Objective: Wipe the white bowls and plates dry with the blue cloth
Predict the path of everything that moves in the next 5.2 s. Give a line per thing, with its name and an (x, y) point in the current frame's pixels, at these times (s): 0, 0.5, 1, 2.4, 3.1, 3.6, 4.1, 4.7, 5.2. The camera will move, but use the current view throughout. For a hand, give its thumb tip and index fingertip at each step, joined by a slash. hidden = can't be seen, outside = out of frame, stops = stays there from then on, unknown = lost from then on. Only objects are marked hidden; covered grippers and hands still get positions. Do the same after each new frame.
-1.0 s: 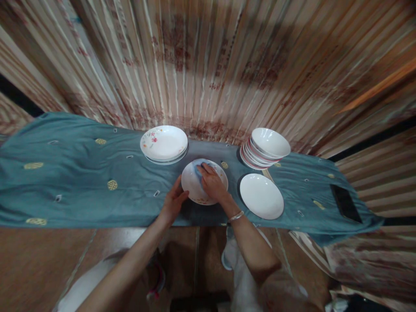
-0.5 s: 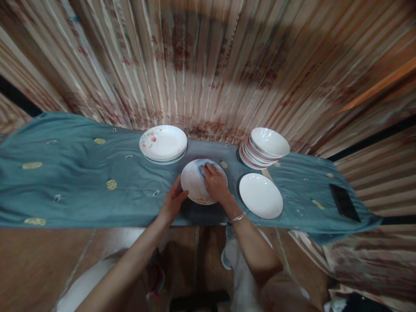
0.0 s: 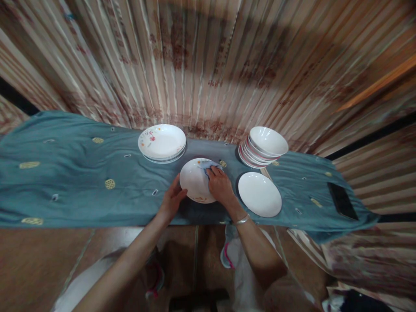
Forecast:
blue cloth: (209, 170) (212, 175) (213, 191) (193, 197) (188, 176) (199, 171) (205, 174) (211, 178) (208, 195)
right hand: (210, 179)/(207, 170) (215, 182)/(211, 180) (214, 188)/(211, 188) (195, 196)/(185, 190) (191, 188)/(183, 180) (196, 180)/(192, 169) (204, 179)/(202, 169) (213, 184)/(210, 181) (209, 190)/(208, 191)

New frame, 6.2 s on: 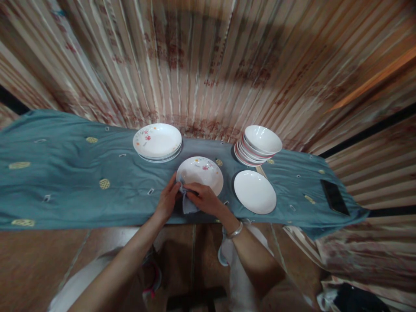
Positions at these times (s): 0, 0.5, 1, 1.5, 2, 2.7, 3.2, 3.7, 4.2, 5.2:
blue cloth: (187, 199) (181, 186) (181, 172) (196, 167) (207, 172) (213, 188) (212, 195) (215, 188) (224, 176) (241, 176)
left hand: (182, 181)/(178, 172) (181, 180)/(180, 172) (183, 182)/(178, 172) (183, 183)/(178, 173) (184, 183)/(178, 172) (185, 184)/(180, 171) (186, 185)/(184, 175) (195, 198)/(193, 185) (203, 198)/(205, 200) (192, 182)/(190, 182)
right hand: (187, 193)/(179, 188) (184, 186)/(175, 178) (183, 176)/(177, 167) (197, 167)/(195, 157) (209, 168)/(209, 162) (215, 179)/(213, 178) (215, 190)/(208, 187) (219, 183)/(213, 181) (232, 172)/(228, 169) (241, 169)/(238, 170)

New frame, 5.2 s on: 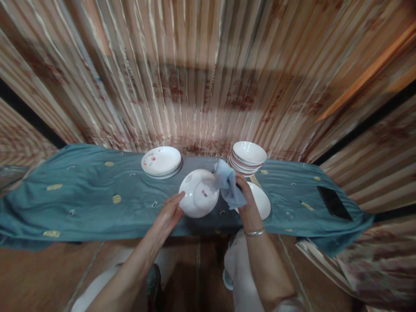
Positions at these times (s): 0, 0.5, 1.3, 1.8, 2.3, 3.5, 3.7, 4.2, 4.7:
blue cloth: (228, 183) (208, 183) (192, 180) (176, 187) (190, 179) (205, 190) (208, 192) (208, 200) (199, 205)
right hand: (226, 177)/(225, 178) (212, 174)/(207, 173) (193, 175)/(191, 170) (174, 185)/(173, 182) (190, 174)/(189, 175) unknown

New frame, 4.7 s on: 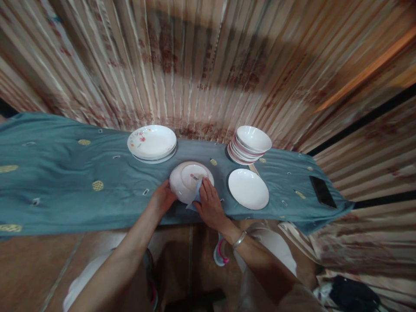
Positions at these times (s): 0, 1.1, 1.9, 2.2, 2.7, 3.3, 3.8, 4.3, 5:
blue cloth: (196, 193) (174, 189) (168, 181) (167, 176) (177, 164) (190, 164) (203, 165) (204, 175) (205, 191)
right hand: (195, 202)/(198, 182) (177, 199)/(170, 188) (168, 185)/(168, 181) (168, 179)/(170, 177) (177, 165)/(180, 167) (190, 164)/(191, 165) (204, 166)/(202, 168) unknown

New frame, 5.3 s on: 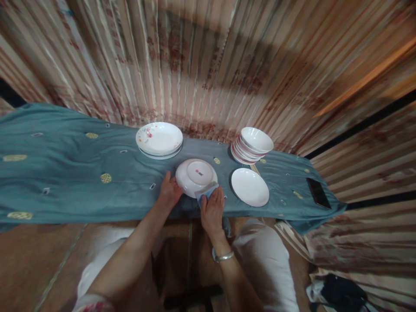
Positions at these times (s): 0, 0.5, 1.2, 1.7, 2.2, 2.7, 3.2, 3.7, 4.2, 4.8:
blue cloth: (206, 192) (196, 188) (182, 179) (183, 170) (192, 162) (201, 163) (208, 170) (204, 178) (200, 188) (188, 185)
right hand: (204, 197)/(213, 186) (198, 198)/(197, 183) (183, 182)/(184, 170) (183, 170)/(184, 163) (191, 164)/(192, 160) (200, 165)/(201, 163) (209, 171)/(208, 172) unknown

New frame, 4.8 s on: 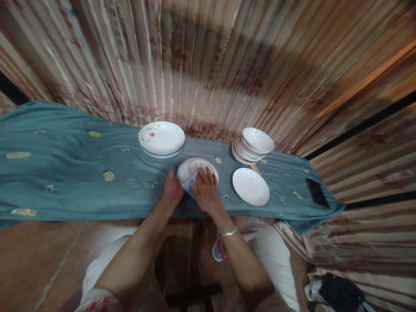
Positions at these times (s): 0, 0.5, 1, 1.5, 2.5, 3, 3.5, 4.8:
blue cloth: (190, 184) (190, 175) (202, 169) (210, 174) (190, 181) (177, 171) (187, 155) (218, 173)
left hand: (173, 171)/(186, 168) (173, 171)/(185, 169) (173, 171)/(184, 169) (173, 171)/(185, 169) (173, 171)/(186, 168) (173, 170)/(183, 163) (172, 170)/(185, 166) (182, 172)/(183, 167)
right hand: (192, 182)/(193, 175) (192, 173)/(194, 166) (201, 171)/(203, 164) (208, 177)/(209, 171) (195, 191)/(187, 180) (179, 177)/(175, 173) (188, 156)/(188, 159) (219, 174)/(215, 176)

